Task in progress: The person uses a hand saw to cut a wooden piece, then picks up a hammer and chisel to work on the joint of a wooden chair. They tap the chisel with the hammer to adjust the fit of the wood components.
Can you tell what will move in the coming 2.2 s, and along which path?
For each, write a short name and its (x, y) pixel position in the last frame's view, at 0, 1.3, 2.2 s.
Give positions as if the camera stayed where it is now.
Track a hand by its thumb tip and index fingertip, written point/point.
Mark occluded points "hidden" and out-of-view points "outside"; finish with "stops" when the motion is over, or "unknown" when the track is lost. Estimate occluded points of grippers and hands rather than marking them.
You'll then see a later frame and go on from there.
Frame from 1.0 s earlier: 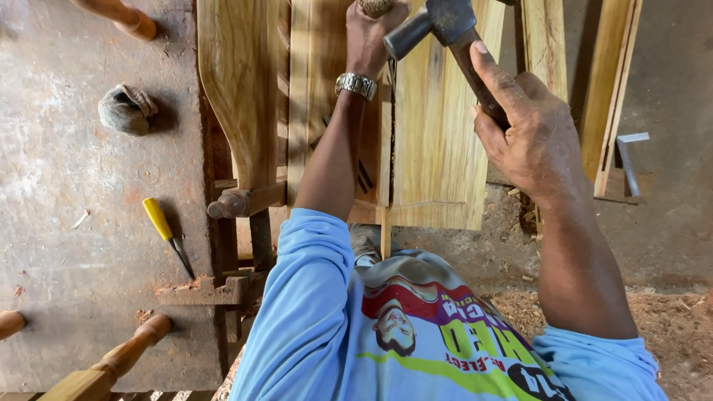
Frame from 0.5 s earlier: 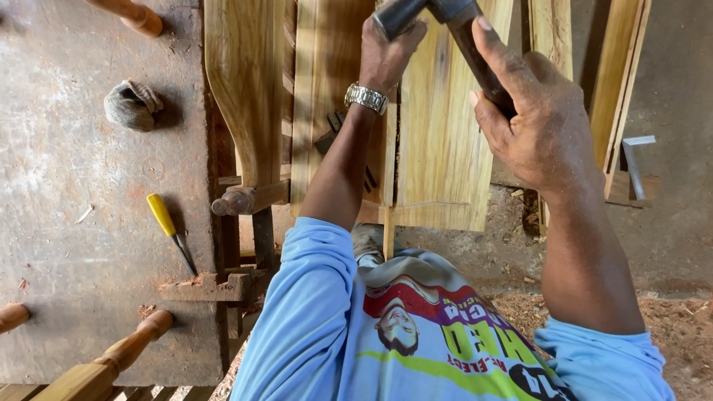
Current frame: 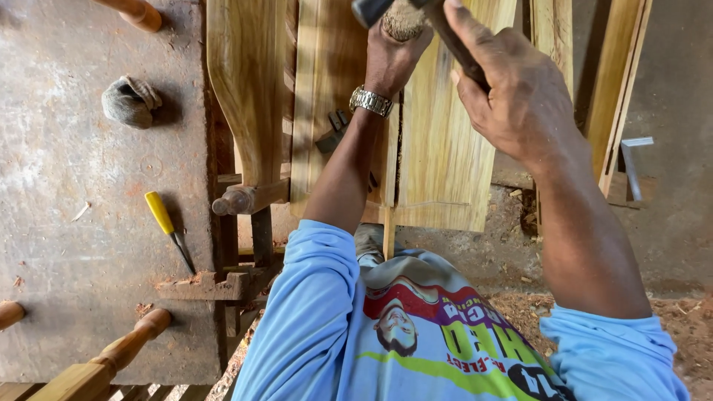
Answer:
metal hammer with dark wooden handle: (448, 28) (473, 43) (459, 27)
chisel with worn wooden handle: (402, 22) (385, 11) (409, 23)
left hand: (434, 26)/(420, 10) (417, 25)/(405, 16) (435, 33)/(426, 23)
right hand: (452, 76)/(461, 14) (475, 103)/(491, 33) (465, 82)/(471, 18)

